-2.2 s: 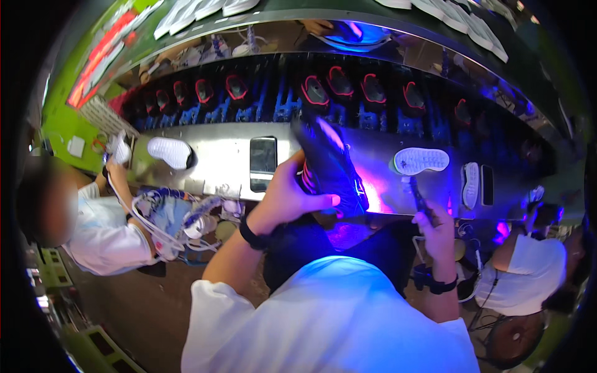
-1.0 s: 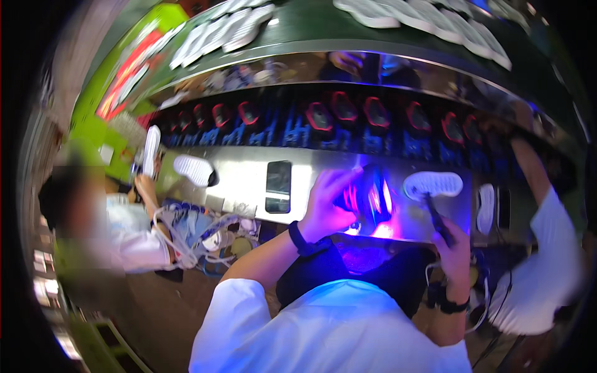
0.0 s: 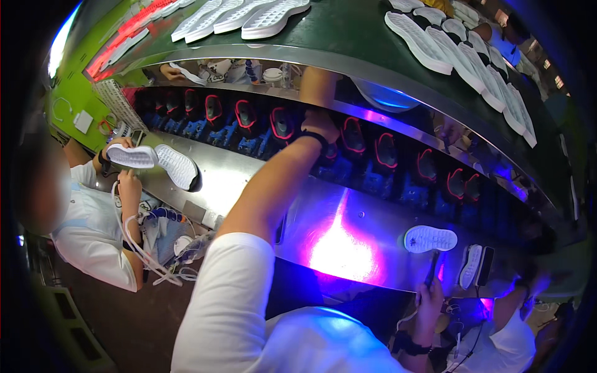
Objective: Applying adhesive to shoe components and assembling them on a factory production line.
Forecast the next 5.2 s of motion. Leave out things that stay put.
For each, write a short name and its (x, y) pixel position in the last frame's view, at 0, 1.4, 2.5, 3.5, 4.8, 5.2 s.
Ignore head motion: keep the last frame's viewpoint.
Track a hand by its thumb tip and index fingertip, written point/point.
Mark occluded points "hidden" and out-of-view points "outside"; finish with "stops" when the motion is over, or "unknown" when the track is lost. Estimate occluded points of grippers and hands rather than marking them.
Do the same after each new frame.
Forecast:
black adhesive brush with hose: (431, 270) (413, 278) (387, 291) (404, 323) (428, 281) (422, 287)
black shoe upper with red trim: (325, 145) (359, 278) (353, 287) (387, 289) (388, 280) (392, 297)
left hand: (338, 114)/(327, 98) (364, 295)/(367, 260) (341, 309)/(358, 297) (398, 304)/(408, 277) (375, 311)/(392, 264) (397, 306)/(401, 282)
right hand: (423, 286)/(430, 274) (409, 289)/(415, 275) (386, 300)/(390, 286) (398, 335)/(399, 320) (423, 296)/(428, 278) (421, 301)/(422, 287)

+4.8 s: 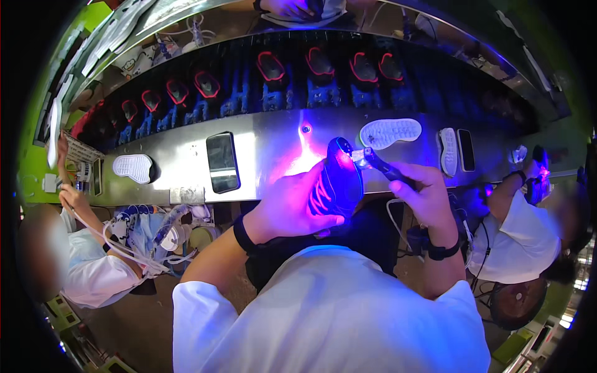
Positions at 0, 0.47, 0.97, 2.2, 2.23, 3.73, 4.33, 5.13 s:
black adhesive brush with hose: (386, 169) (389, 182) (400, 213) (415, 182) (415, 179) (419, 164) (425, 175) (400, 171)
black shoe upper with red trim: (337, 182) (346, 199) (352, 190) (344, 185) (345, 182) (250, 96) hidden hidden
left hand: (337, 224)/(334, 163) (354, 207)/(354, 180) (352, 173)/(351, 164) (316, 169)/(346, 178) (318, 170)/(347, 180) (240, 84)/(241, 95) (248, 35)/(239, 27) (338, 147)/(318, 112)
right hand: (389, 188)/(386, 165) (395, 198)/(389, 182) (400, 227)/(397, 214) (422, 199)/(420, 175) (423, 194)/(421, 170) (415, 190)/(418, 169) (422, 196)/(427, 179) (399, 184)/(399, 174)

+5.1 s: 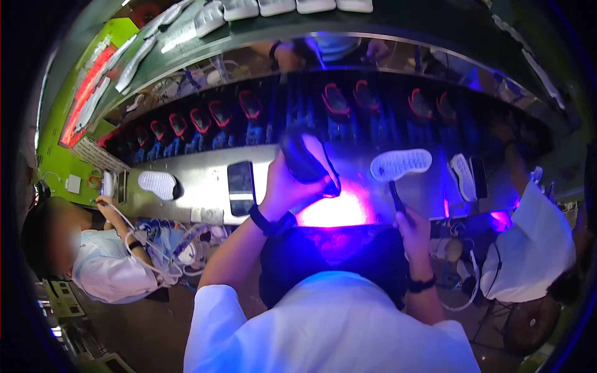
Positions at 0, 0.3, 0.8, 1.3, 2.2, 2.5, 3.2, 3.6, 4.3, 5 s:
black adhesive brush with hose: (398, 201) (368, 208) (367, 241) (369, 240) (391, 255) (407, 250) (412, 203) (406, 192) (401, 208) (410, 243)
black shoe upper with red trim: (311, 162) (316, 231) (320, 237) (322, 236) (347, 229) (362, 214) (363, 181) (356, 206) (365, 222) (359, 214)
left hand: (326, 178)/(308, 144) (332, 259)/(318, 224) (321, 264)/(327, 245) (321, 264)/(330, 244) (361, 251)/(362, 213) (385, 234)/(376, 191) (357, 198)/(354, 154) (342, 241)/(346, 183) (367, 243)/(366, 206) (364, 216)/(360, 196)
right hand: (397, 215)/(398, 204) (372, 219)/(373, 208) (367, 251)/(367, 240) (371, 249)/(371, 238) (389, 269)/(385, 258) (401, 264)/(406, 251) (404, 213)/(409, 199) (406, 205)/(406, 191) (403, 222)/(399, 211) (412, 256)/(410, 241)

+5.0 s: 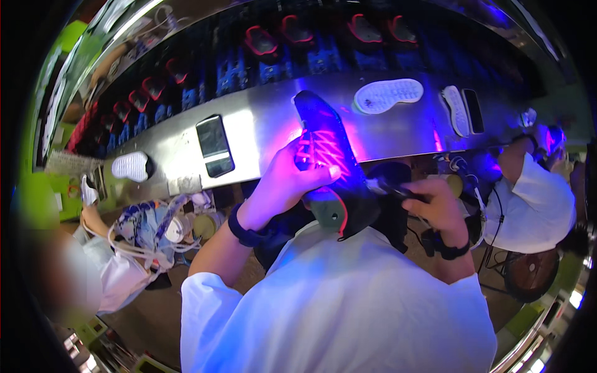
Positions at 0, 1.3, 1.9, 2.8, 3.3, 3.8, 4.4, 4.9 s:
black adhesive brush with hose: (399, 190) (419, 149) (389, 165) (434, 127) (422, 131) (438, 142) (402, 134) (360, 142)
black shoe upper with red trim: (331, 166) (347, 158) (325, 169) (211, 66) hidden hidden hidden hidden
black shoe upper with red trim: hidden hidden hidden hidden hidden hidden (291, 90) (320, 178)
left hand: (337, 170)/(331, 141) (316, 144)/(348, 155) (293, 167)/(331, 185) (218, 49)/(205, 57) (250, 30)/(241, 25) (252, 17)/(245, 11) (283, 74)/(280, 69) (338, 205)/(325, 176)
right hand: (402, 207)/(399, 188) (427, 164)/(425, 143) (384, 180)/(384, 159) (433, 153)/(438, 134) (420, 153)/(425, 137) (433, 164)/(437, 149) (403, 148)/(401, 138) (365, 153)/(364, 142)

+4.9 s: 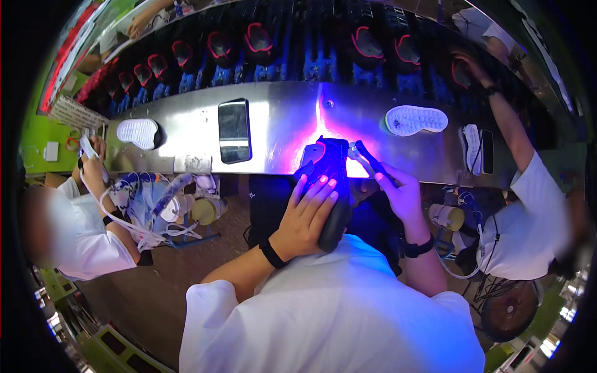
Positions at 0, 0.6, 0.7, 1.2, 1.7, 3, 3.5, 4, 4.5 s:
black adhesive brush with hose: (373, 163) (379, 178) (379, 178) (385, 201) (404, 215) (429, 160) (433, 159) (424, 169) (424, 195)
black shoe upper with red trim: (327, 191) (331, 191) (332, 192) (336, 189) (360, 187) (386, 134) (386, 169) (393, 180) (393, 175)
left hand: (340, 226)/(334, 190) (330, 224)/(341, 204) (331, 223)/(342, 204) (341, 221)/(350, 191) (369, 220)/(380, 175) (360, 159)/(371, 110) (383, 219)/(388, 156) (396, 196)/(391, 163) (400, 185)/(392, 159)
right hand: (377, 176)/(377, 164) (382, 191)/(385, 179) (382, 191)/(383, 180) (385, 214)/(384, 200) (403, 229)/(401, 216) (426, 173)/(426, 160) (435, 176)/(432, 159) (424, 185)/(422, 172) (428, 208)/(427, 196)

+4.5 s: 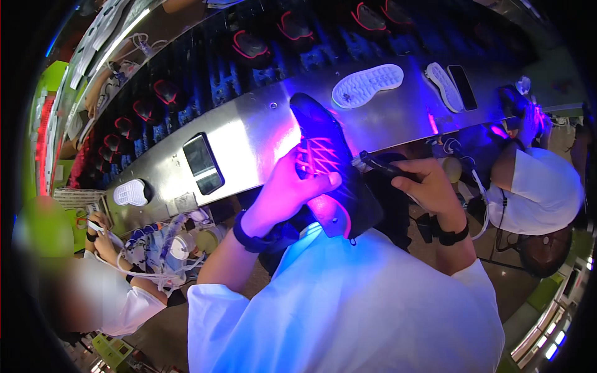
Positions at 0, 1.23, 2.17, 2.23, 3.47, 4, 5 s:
black adhesive brush with hose: (387, 168) (400, 144) (379, 135) (382, 143) (417, 142) (407, 125) (382, 132)
black shoe upper with red trim: (331, 168) (323, 161) (290, 156) (290, 162) (295, 124) (191, 82) hidden
left hand: (337, 178)/(330, 148) (288, 155)/(332, 175) (281, 176)/(267, 135) (273, 175)/(272, 143) (281, 149)/(268, 106) (194, 62)/(187, 58) (308, 138)/(280, 102)
right hand: (395, 182)/(392, 168) (407, 161)/(400, 137) (385, 163)/(382, 131) (388, 170)/(384, 136) (411, 162)/(409, 139) (409, 149)/(409, 131) (384, 144)/(382, 131)

